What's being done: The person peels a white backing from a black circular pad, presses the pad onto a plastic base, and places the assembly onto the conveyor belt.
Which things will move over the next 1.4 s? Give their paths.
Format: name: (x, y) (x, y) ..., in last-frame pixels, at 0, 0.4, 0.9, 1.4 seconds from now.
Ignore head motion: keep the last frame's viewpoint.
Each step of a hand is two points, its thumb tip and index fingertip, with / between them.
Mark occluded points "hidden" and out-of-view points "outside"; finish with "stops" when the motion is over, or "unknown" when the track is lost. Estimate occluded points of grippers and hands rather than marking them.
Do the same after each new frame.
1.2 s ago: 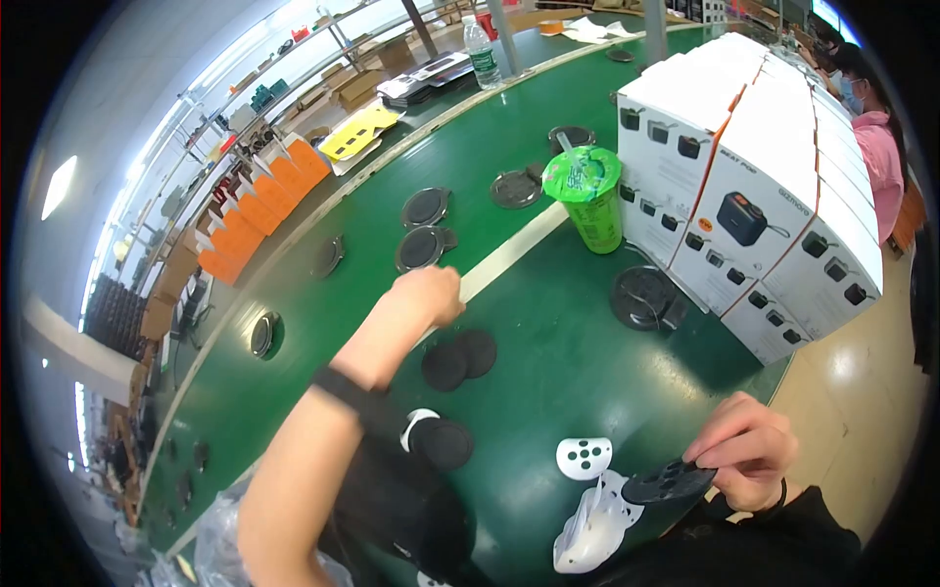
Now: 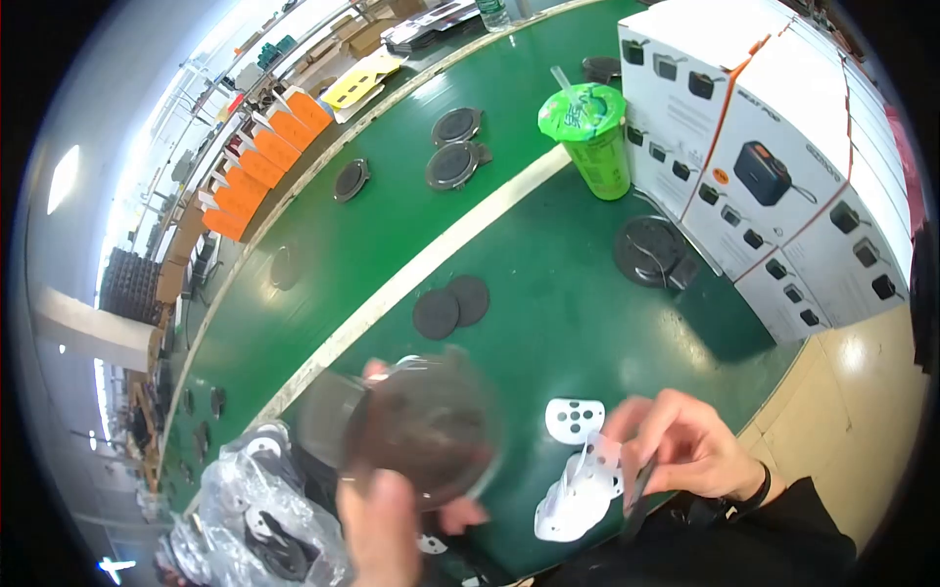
black circular pad: (640, 486) (532, 569) (558, 567) (582, 562)
translucent dark round plastic base: (421, 431) (461, 498) (418, 505) (504, 525)
left hand: (370, 464)/(391, 399) (469, 538)/(444, 446) (421, 550)/(377, 468) (474, 545)/(457, 460)
right hand: (645, 486)/(647, 453) (549, 560)/(544, 530) (558, 552)/(547, 540) (590, 541)/(572, 536)

